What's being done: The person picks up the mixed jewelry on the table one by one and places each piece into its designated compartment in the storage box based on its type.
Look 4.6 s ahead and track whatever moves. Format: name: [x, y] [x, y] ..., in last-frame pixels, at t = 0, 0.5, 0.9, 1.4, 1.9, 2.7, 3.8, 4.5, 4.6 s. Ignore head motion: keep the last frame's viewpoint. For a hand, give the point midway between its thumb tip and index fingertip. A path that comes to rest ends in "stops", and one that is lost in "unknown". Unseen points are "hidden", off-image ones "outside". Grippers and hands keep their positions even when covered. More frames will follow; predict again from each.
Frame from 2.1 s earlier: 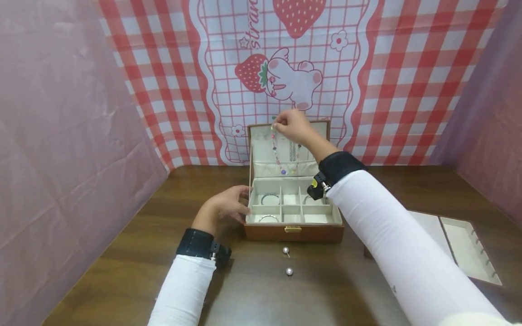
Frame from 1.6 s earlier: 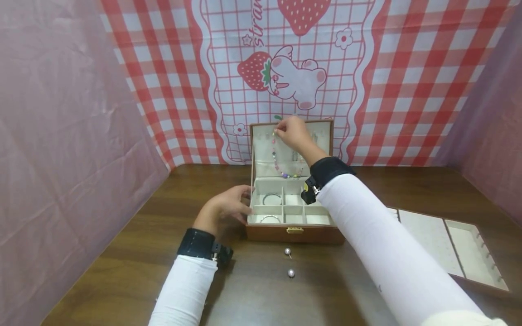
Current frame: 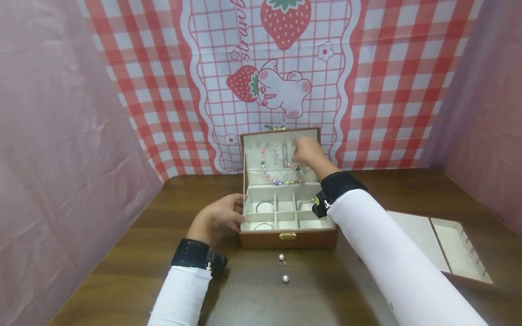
colorful beaded necklace: [276, 174] [275, 171] [268, 166] [268, 166] [267, 166] [268, 166] [273, 163] stops
left hand: [253, 209] [252, 209] [252, 209] [253, 209] [253, 209] [249, 200] [272, 176] stops
right hand: [302, 158] [302, 176] [283, 179] [281, 182] [283, 184] [286, 181] [291, 171] [293, 165] [293, 165]

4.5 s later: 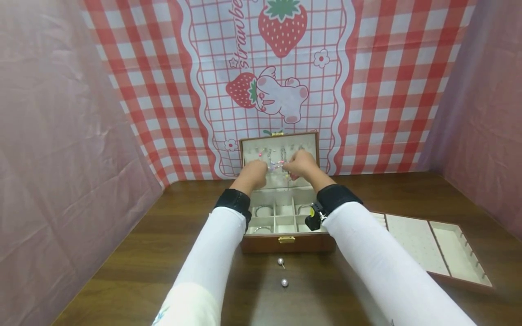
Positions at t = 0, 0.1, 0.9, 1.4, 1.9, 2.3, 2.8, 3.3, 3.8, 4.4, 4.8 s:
colorful beaded necklace: [272, 164] [272, 164] [269, 160] [265, 159] [264, 159] [263, 156] [262, 155] [262, 160] stops
left hand: [268, 177] [267, 179] [270, 177] [266, 179] [267, 178] [267, 178] [268, 177] [269, 176] [268, 177] [273, 181] [276, 187]
right hand: [292, 169] [291, 169] [286, 164] [279, 164] [276, 175] [275, 177] [278, 178] [282, 177] [286, 178] [289, 186] [293, 193]

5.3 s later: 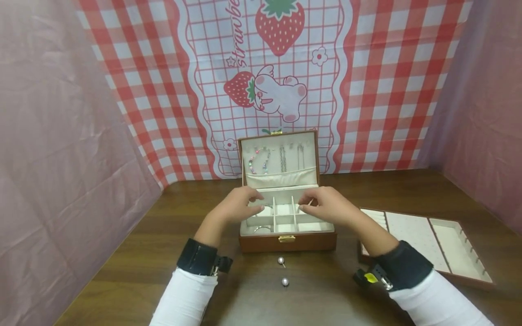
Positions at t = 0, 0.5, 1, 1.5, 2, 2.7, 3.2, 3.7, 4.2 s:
left hand: [268, 203] [267, 212] [276, 221] [277, 223] stops
right hand: [305, 207] [309, 221] [294, 264] [301, 269] [299, 266] [304, 266] [288, 275] [288, 289] [293, 288]

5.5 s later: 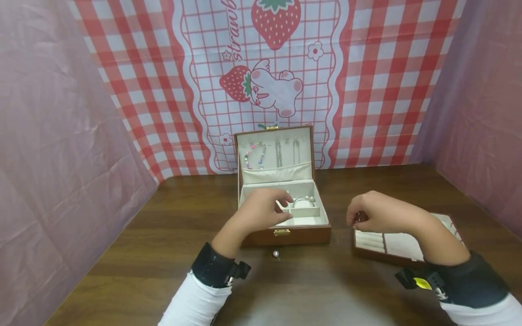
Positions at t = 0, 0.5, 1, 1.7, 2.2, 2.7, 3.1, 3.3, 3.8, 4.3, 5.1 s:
pearl stud earring: hidden [374, 211] [381, 205] [390, 209] [390, 206] [390, 208] [390, 211] stops
left hand: [296, 210] [339, 214] [364, 223] [371, 239] [371, 239] [371, 239] [371, 239] [371, 239] [366, 221] [343, 201] [288, 184]
right hand: [355, 226] [373, 212] [381, 206] [390, 211] [390, 210] [387, 213] [387, 214] [388, 211] [375, 205] [358, 211] [305, 240]

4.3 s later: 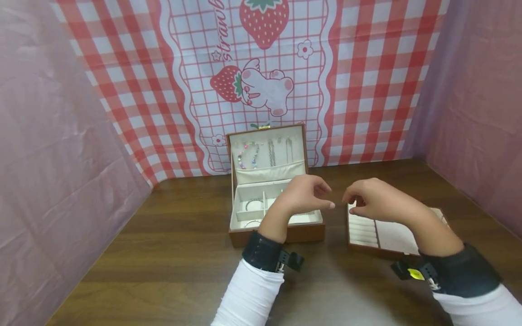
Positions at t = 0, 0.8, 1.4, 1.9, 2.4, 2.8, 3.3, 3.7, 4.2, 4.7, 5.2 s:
pearl stud earring: [272, 254] [272, 254] [270, 253] [282, 238] [295, 222] [306, 208] [311, 202] hidden hidden hidden [381, 197]
left hand: [335, 199] [281, 184] [249, 178] [247, 174] [257, 175] [276, 179] [305, 187] [318, 192] [343, 212] [357, 229] [356, 240]
right hand: [350, 208] [298, 238] [281, 254] [282, 254] [283, 245] [305, 213] [315, 205] [327, 197] [356, 184] [376, 187] [382, 198]

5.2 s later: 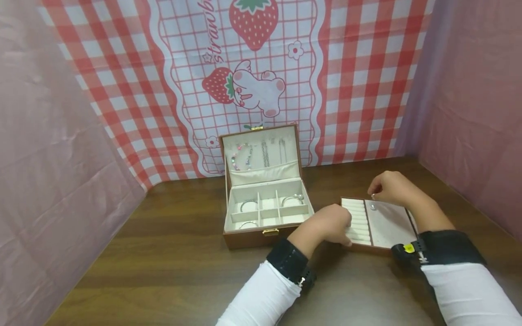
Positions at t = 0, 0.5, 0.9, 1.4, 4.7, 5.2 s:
brown jewelry tray with cream lining: [396, 227] [396, 227] [396, 227] [396, 227] [375, 196] [345, 192]
left hand: [349, 238] [350, 238] [350, 237] [349, 237] [325, 182] [298, 179]

